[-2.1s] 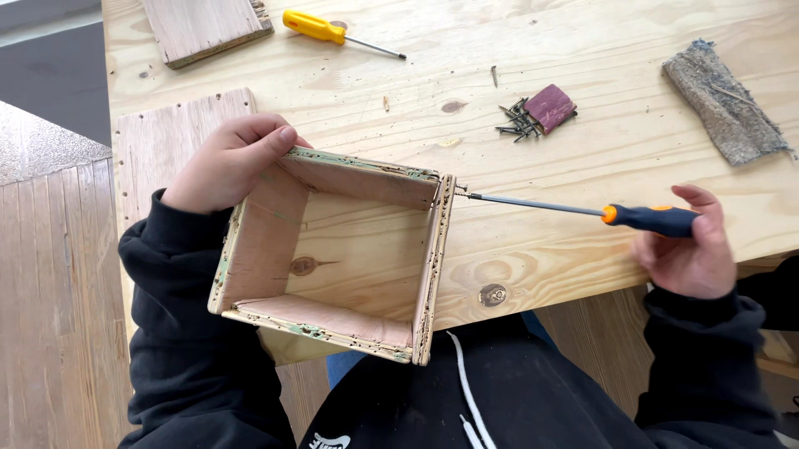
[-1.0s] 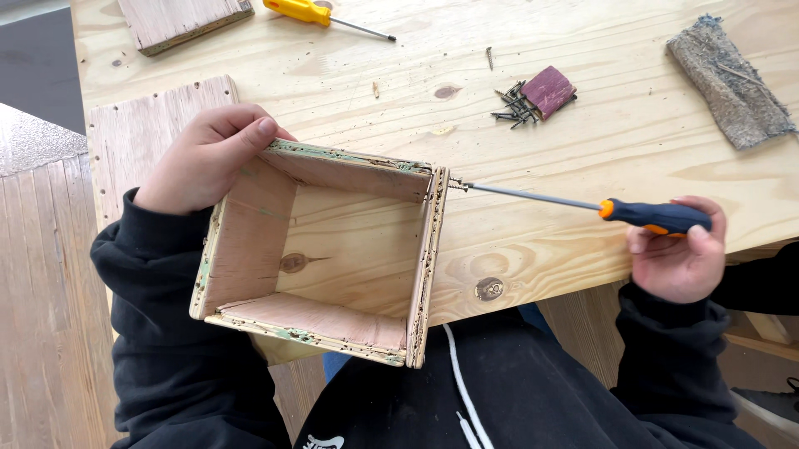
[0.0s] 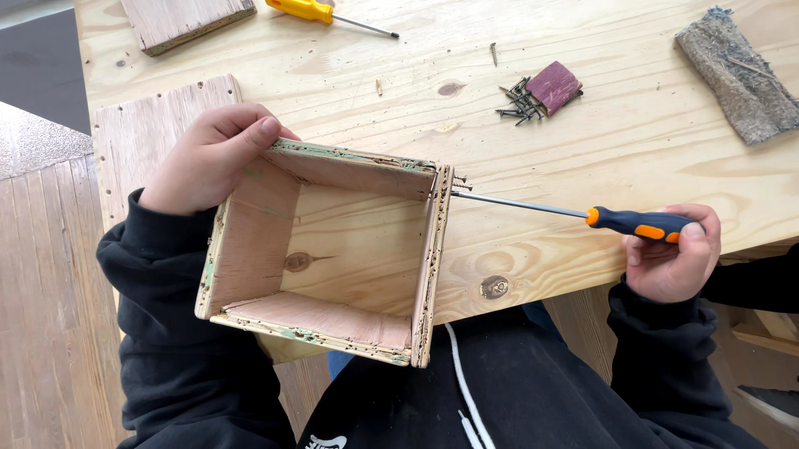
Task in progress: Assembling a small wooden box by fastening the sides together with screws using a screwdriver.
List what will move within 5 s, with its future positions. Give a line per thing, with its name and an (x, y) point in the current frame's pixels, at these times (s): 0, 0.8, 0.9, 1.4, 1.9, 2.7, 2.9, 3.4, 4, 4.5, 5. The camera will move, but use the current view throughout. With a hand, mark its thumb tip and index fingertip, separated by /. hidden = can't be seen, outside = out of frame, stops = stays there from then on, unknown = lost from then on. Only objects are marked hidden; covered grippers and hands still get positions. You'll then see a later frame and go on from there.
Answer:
navy and orange screwdriver: (595, 217) (595, 212) (595, 215) (599, 209) (606, 207) (610, 210) (598, 215) (616, 208) (609, 204) (603, 210) (605, 213)
dark metal screw: (456, 193) (455, 194) (456, 194) (457, 194) (457, 190) (475, 197) (481, 201) (482, 201) (479, 200) (477, 202) (473, 203)
right hand: (687, 230)/(666, 217) (717, 222)/(665, 194) (728, 222)/(664, 206) (687, 230)/(688, 197) (685, 215)/(677, 198) (729, 157)/(647, 192) (636, 202)/(621, 214) (680, 197)/(677, 196) (716, 146)/(639, 194) (694, 199)/(660, 191) (707, 209)/(667, 203)

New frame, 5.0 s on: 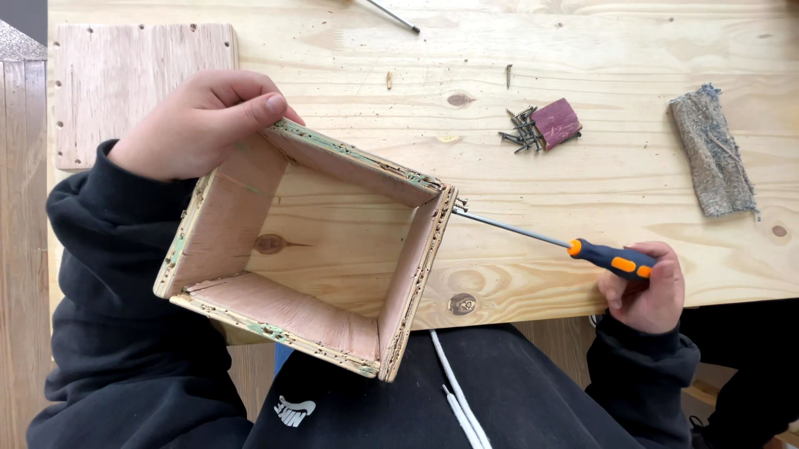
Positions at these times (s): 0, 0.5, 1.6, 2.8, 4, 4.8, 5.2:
navy and orange screwdriver: (578, 248) (576, 249) (565, 245) (557, 248) (545, 260) (556, 236) (555, 239)
dark metal screw: (457, 212) (451, 214) (451, 201) (446, 203) (431, 202) (456, 204) (454, 206)
dark metal screw: (461, 207) (460, 203) (441, 203) (435, 203) (453, 198) stops
right hand: (668, 265)/(634, 251) (665, 264)/(634, 252) (640, 263)/(621, 251) (636, 270)/(618, 250) (571, 266)/(549, 275) (581, 211)/(567, 252) (574, 218)/(563, 265)

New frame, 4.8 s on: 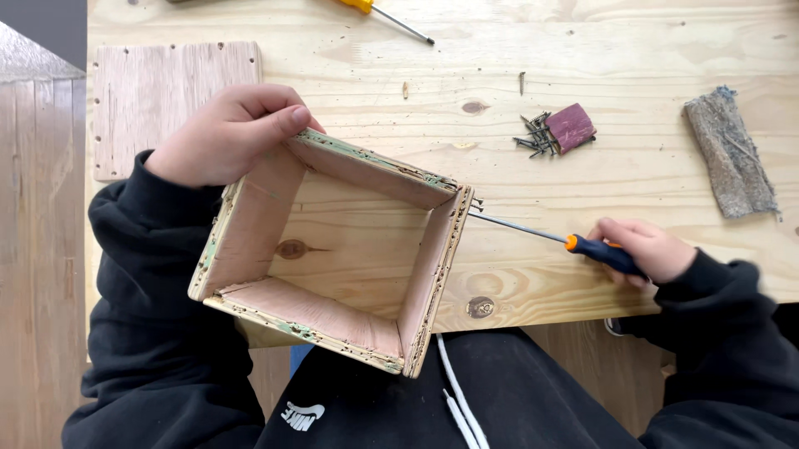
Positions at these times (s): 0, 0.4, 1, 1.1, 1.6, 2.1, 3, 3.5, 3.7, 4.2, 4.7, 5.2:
navy and orange screwdriver: (574, 243) (573, 246) (579, 235) (575, 238) (569, 234) (580, 238) (574, 240) (570, 235) (574, 221) (568, 241) (569, 236) (573, 236)
dark metal screw: (472, 213) (471, 215) (464, 211) (465, 211) (449, 207) (450, 206) (449, 205) (444, 205) stops
dark metal screw: (477, 207) (475, 209) (471, 206) (474, 205) (469, 203) (466, 202) stops
dark metal screw: (478, 201) (477, 201) (472, 199) (474, 197) (467, 196) (463, 193) stops
left hand: (310, 113)/(315, 135) (307, 115)/(312, 137) (305, 114)/(311, 137) (308, 113)/(315, 133) (304, 110)/(313, 133) (300, 112)/(309, 134) (295, 110)/(304, 132) (294, 114)/(302, 136) (296, 115)/(303, 137) (295, 112)/(304, 134) stops
right hand: (599, 218)/(586, 259) (592, 225)/(582, 272) (629, 237)/(629, 225) (632, 193)/(593, 244) (603, 213)/(591, 235) (608, 250)/(614, 223) (642, 210)/(587, 249) (648, 197)/(614, 226) (660, 197)/(627, 216) (647, 234)/(624, 240) (638, 260)/(636, 230) (655, 255)/(633, 224)

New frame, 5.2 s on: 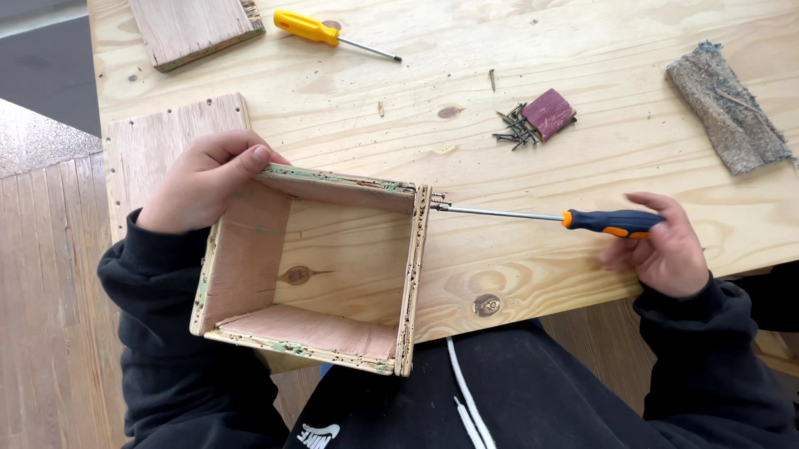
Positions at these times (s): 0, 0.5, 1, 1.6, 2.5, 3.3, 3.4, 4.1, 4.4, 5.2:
navy and orange screwdriver: (571, 220) (568, 222) (571, 226) (570, 216) (570, 228) (573, 231) (571, 228) (569, 223) (573, 228) (439, 183)
dark metal screw: (436, 208) (431, 206) (431, 207) (430, 211) (441, 212) (445, 211) (447, 213) (428, 210) (431, 211) (414, 231)
dark metal screw: (442, 203) (443, 200) (441, 200) (436, 206) (426, 210) (430, 210) (429, 209) (430, 199) (430, 205) (427, 211)
right hand: (655, 225)/(631, 197) (647, 202)/(617, 205) (651, 231)/(644, 207) (616, 230)/(611, 208) (614, 232)/(619, 213) (635, 209)/(619, 228) (638, 224)/(638, 206) (641, 228)/(638, 207) (630, 246)/(644, 224) (458, 209)/(453, 199)

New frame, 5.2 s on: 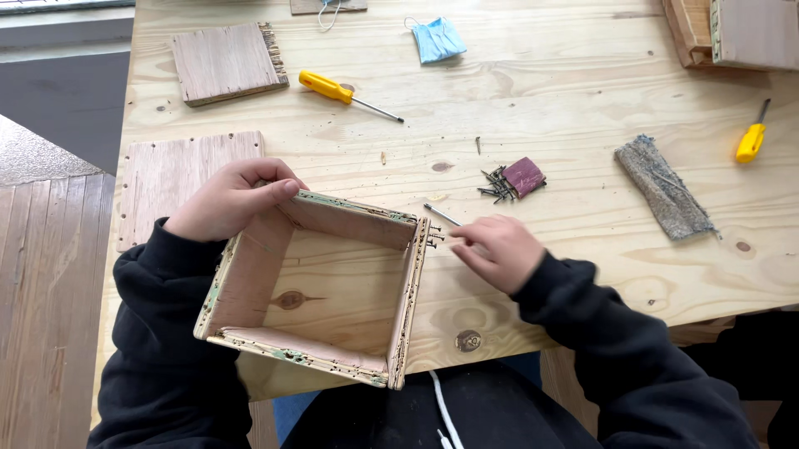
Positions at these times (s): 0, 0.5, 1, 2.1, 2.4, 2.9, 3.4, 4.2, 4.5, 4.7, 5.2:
navy and orange screwdriver: (449, 221) (449, 221) (449, 221) (449, 221) (449, 221) (449, 221) (449, 221) (449, 221) (510, 276) (528, 289) (525, 295)
dark metal screw: (431, 246) (437, 247) (437, 252) (478, 206) (489, 193) stops
dark metal screw: (436, 237) (438, 239) (440, 240) (437, 242) (437, 241) (443, 241) (494, 207) stops
dark metal screw: (436, 228) (438, 231) (439, 231) (437, 236) (436, 235) (437, 234) (437, 237) (490, 230) stops
right hand: (455, 245)/(450, 237) (432, 249)/(445, 248) (441, 258)/(453, 254) (470, 214)/(478, 208) (443, 247)/(436, 236) (447, 236)/(456, 233) (442, 231)/(432, 234) (526, 211)/(548, 198) (539, 305)/(547, 279) (561, 315)/(557, 291) (561, 317)/(554, 295)

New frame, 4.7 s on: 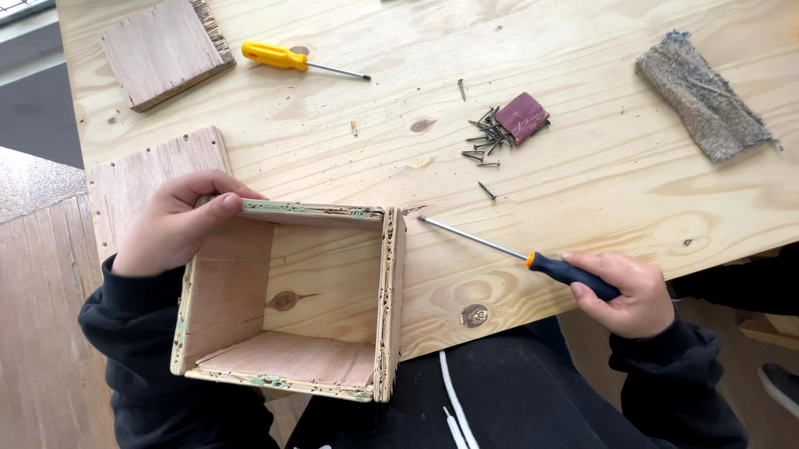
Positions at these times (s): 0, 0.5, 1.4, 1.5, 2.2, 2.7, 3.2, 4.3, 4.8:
navy and orange screwdriver: (533, 261) (531, 269) (532, 266) (534, 261) (537, 239) (541, 234) (544, 233) stops
right hand: (575, 282)/(568, 256) (575, 284)/(565, 261) (577, 281)/(566, 258) (579, 275)/(569, 251) (622, 215)/(590, 221) (619, 246)/(605, 215) (611, 237)/(616, 195) (645, 232)/(606, 222) (662, 227)/(599, 204)

